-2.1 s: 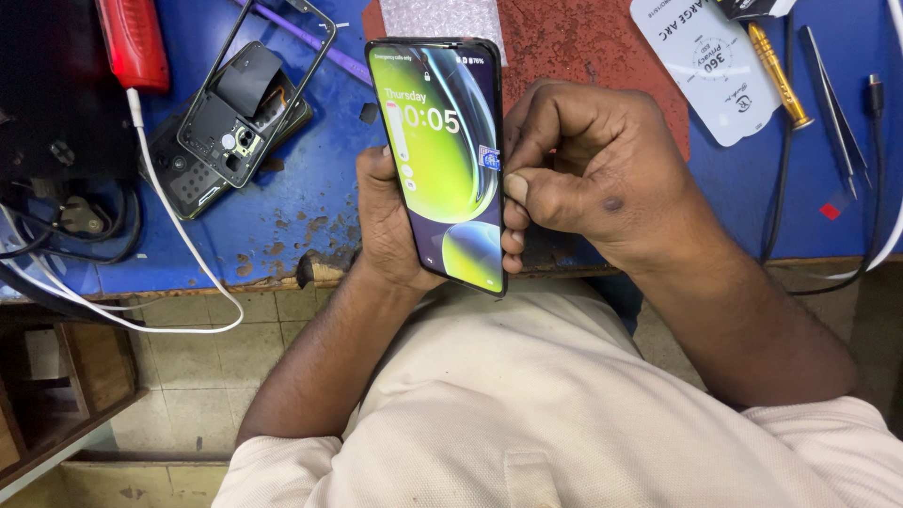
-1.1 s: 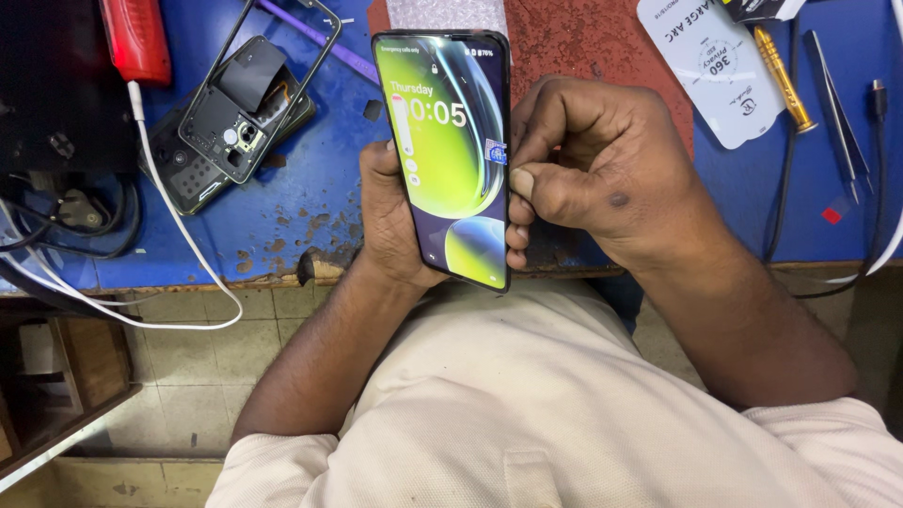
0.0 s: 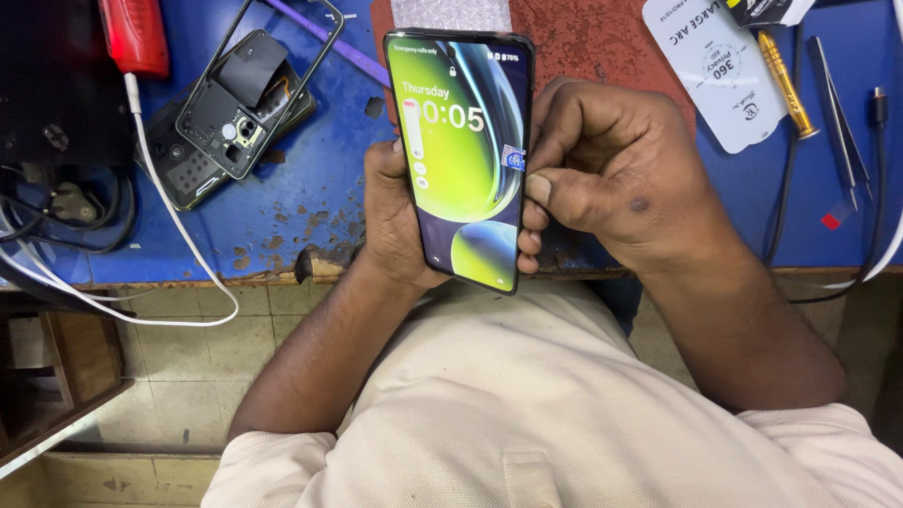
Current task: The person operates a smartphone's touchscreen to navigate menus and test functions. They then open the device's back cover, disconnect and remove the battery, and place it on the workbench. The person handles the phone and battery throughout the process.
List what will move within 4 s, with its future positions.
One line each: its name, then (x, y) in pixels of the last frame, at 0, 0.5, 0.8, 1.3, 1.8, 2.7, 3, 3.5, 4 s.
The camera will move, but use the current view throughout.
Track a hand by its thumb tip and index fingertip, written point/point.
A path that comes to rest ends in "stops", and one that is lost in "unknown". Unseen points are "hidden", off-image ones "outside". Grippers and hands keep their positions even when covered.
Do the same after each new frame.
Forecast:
smartphone body with circuit board: (463, 157) (460, 158) (459, 157) (462, 156) (462, 155) (462, 156) (461, 156) (463, 161) (461, 118)
phone display panel: (463, 157) (460, 158) (459, 157) (462, 156) (462, 155) (462, 156) (461, 156) (463, 161) (461, 118)
left hand: (395, 133)/(522, 172) (395, 137)/(522, 176) (391, 136)/(521, 174) (396, 133)/(523, 175) (396, 134)/(524, 173) (395, 134)/(524, 174) (394, 135)/(523, 175) (396, 138)/(523, 177) (372, 102)/(499, 95)
right hand: (532, 181)/(553, 190) (531, 180)/(552, 189) (531, 180)/(549, 192) (531, 180)/(553, 190) (530, 177)/(551, 191) (533, 181)/(552, 190) (531, 183)/(551, 191) (531, 182)/(548, 189) (555, 117)/(548, 93)

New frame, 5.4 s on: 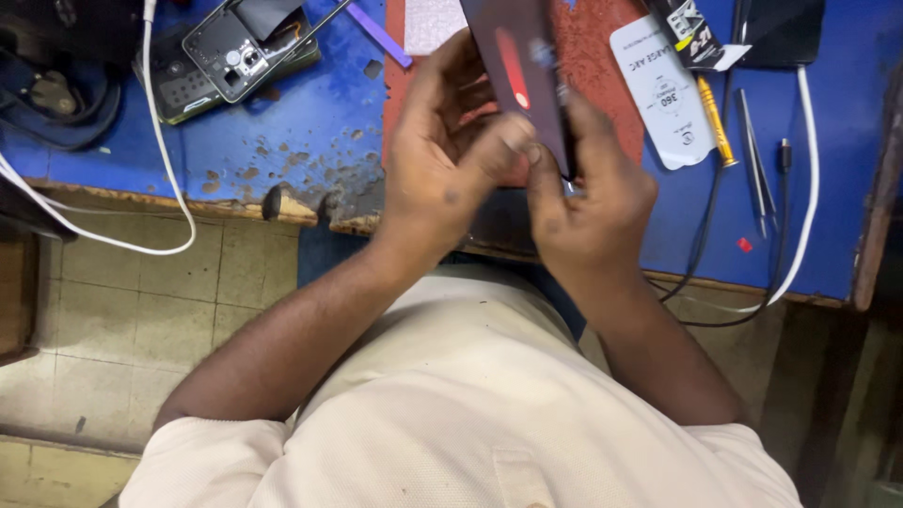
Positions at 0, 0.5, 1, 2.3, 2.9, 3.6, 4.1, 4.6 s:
smartphone body with circuit board: (519, 71) (470, 149) (519, 182) (528, 69) (503, 68) (482, 68) (487, 69) (591, 62)
phone display panel: (519, 71) hidden hidden hidden hidden hidden hidden (591, 62)
yellow-edged phone battery: hidden (487, 178) (533, 219) (521, 122) (490, 116) (476, 106) (481, 104) hidden
left hand: (513, 124)/(477, 44) (437, 221)/(510, 93) (478, 274)/(558, 134) (453, 119)/(562, 83) (447, 128)/(532, 74) (437, 121)/(521, 62) (434, 125)/(513, 60) (538, 190)/(532, 4)
right hand: (540, 150)/(562, 97) (611, 188)/(619, 175) (627, 182)/(628, 174) (595, 30)/(594, 12) (564, 22)/(568, 23) (551, 33)/(556, 44) (546, 36)/(551, 41) (686, 34)/(651, 35)

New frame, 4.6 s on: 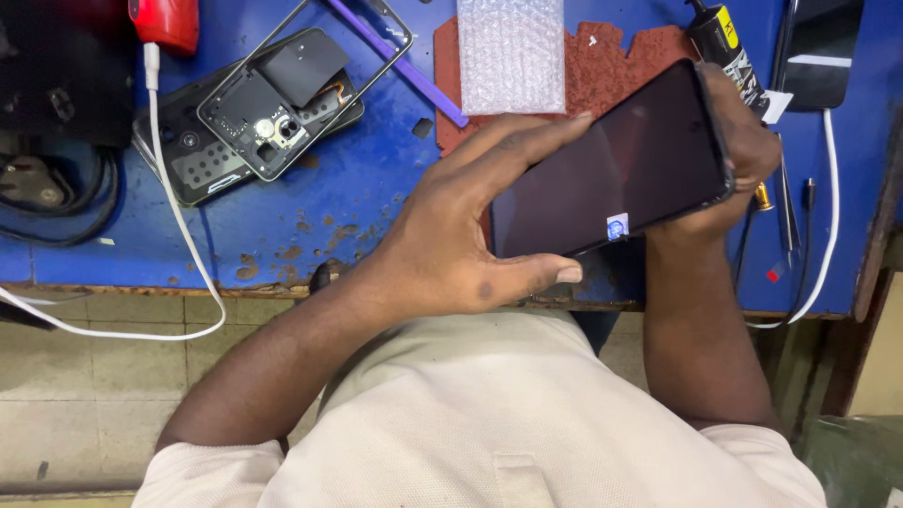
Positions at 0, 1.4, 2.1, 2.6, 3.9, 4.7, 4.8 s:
smartphone body with circuit board: (614, 167) (606, 172) (602, 171) (589, 146) (512, 124) (471, 100) (477, 116)
phone display panel: (614, 167) (606, 172) (602, 171) (589, 139) hidden hidden hidden
yellow-edged phone battery: hidden hidden hidden hidden (544, 176) (656, 117) (649, 125)
left hand: (570, 276)/(572, 129) (568, 277)/(570, 135) (564, 277)/(566, 136) (530, 254)/(551, 130) (506, 234)/(511, 137) (451, 172)/(488, 95) (437, 172)/(501, 107)
right hand: (694, 148)/(657, 133) (680, 144)/(676, 120) (638, 172)/(644, 128) (632, 133)/(620, 139) (578, 146)/(584, 153) (650, 113)/(690, 52) (651, 122)/(674, 61)

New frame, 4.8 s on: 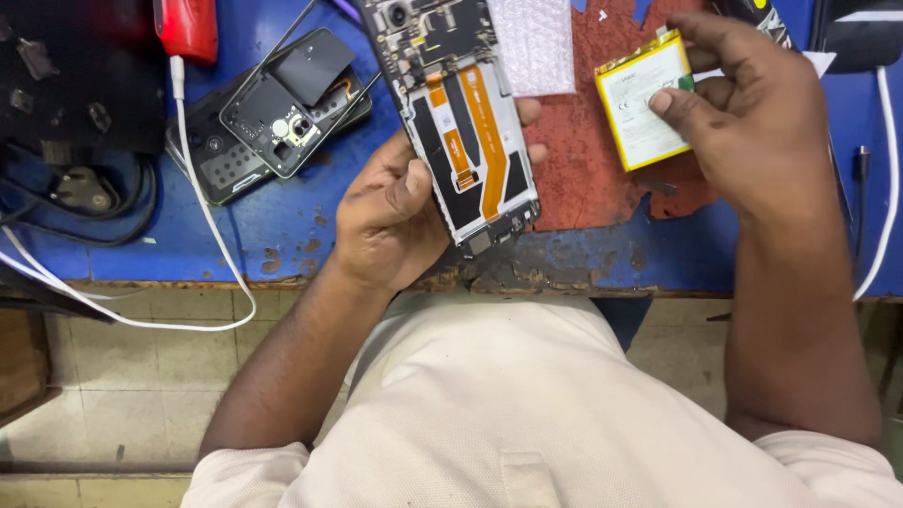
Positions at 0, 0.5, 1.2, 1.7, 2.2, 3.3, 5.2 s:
smartphone body with circuit board: (454, 110) (515, 142) (525, 155) (520, 142) (482, 110) (497, 74) (696, 60)
yellow-edged phone battery: (649, 102) (611, 99) stops
left hand: (413, 169)/(484, 99) (458, 194)/(521, 167) (481, 215)/(533, 178) (476, 192)/(529, 166) (436, 143)/(503, 107) (484, 144)/(470, 39) (447, 36)/outside
right hand: (655, 99)/(676, 31) (592, 142)/(596, 128) (546, 136)/(560, 129) (531, 128)/(564, 136) (522, 230)/(573, 257) (519, 190)/(553, 120) (782, 104)/(706, 53)

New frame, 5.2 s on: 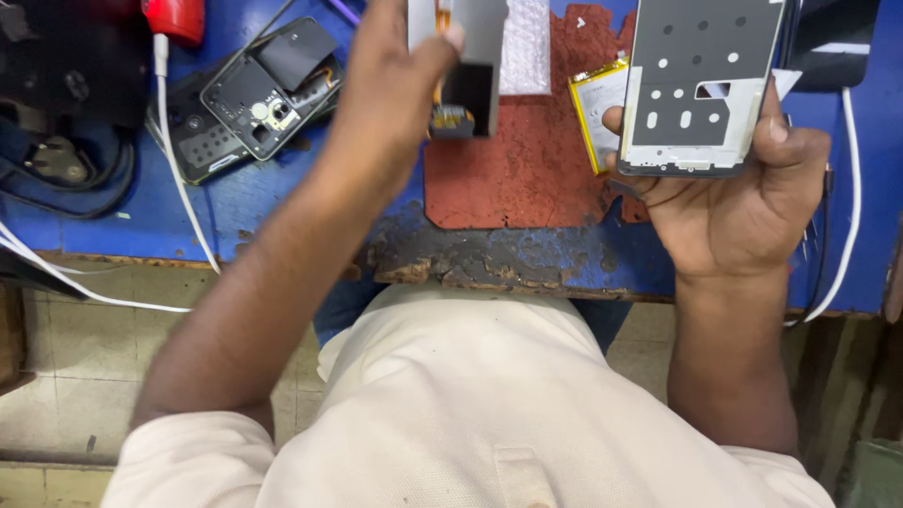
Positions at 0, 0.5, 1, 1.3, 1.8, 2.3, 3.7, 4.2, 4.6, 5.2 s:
smartphone body with circuit board: (697, 73) (618, 83) (529, 48) stops
phone display panel: (463, 59) (438, 65) (404, 73) (451, 107) (523, 105) (539, 106) (539, 104) (549, 108) (556, 132) (553, 163)
thin metal blade: (659, 191) (659, 191) (659, 191) (640, 190) (608, 129) (510, 132) (542, 134) (533, 130) (550, 139) (556, 142)
right hand: (774, 121)/(704, 71) (657, 120)/(636, 65) (655, 77)/(663, 78) (640, 204)/(661, 201) (624, 147)/(666, 120) (547, 153)/(557, 135) (570, 149)/(571, 129) (559, 133)/(565, 137) (569, 140)/(566, 150) (571, 149)/(575, 150)

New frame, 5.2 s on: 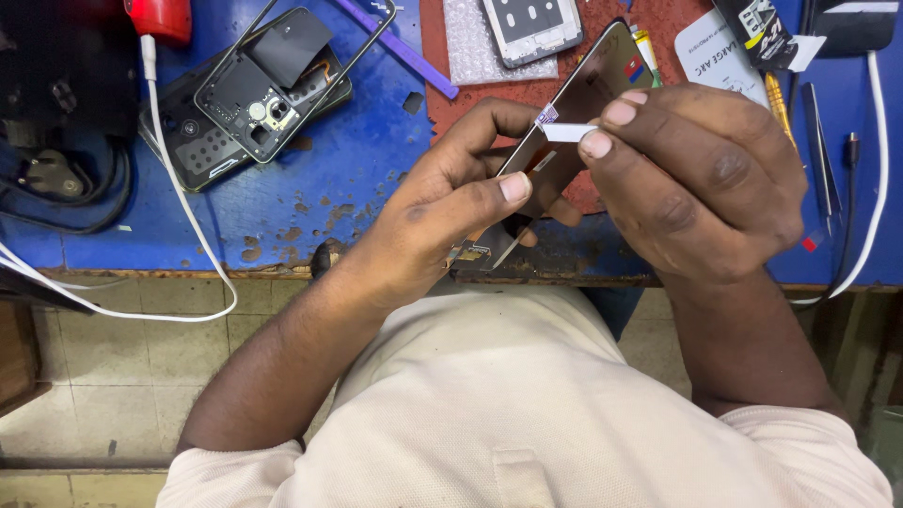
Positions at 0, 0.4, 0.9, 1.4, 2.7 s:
phone display panel: (563, 148) (563, 152) (564, 147) (564, 147) (565, 110)
right hand: (581, 133)/(586, 135) (577, 136)/(584, 135) (585, 128)/(589, 130) (588, 124)/(585, 126) (608, 123)/(602, 142)

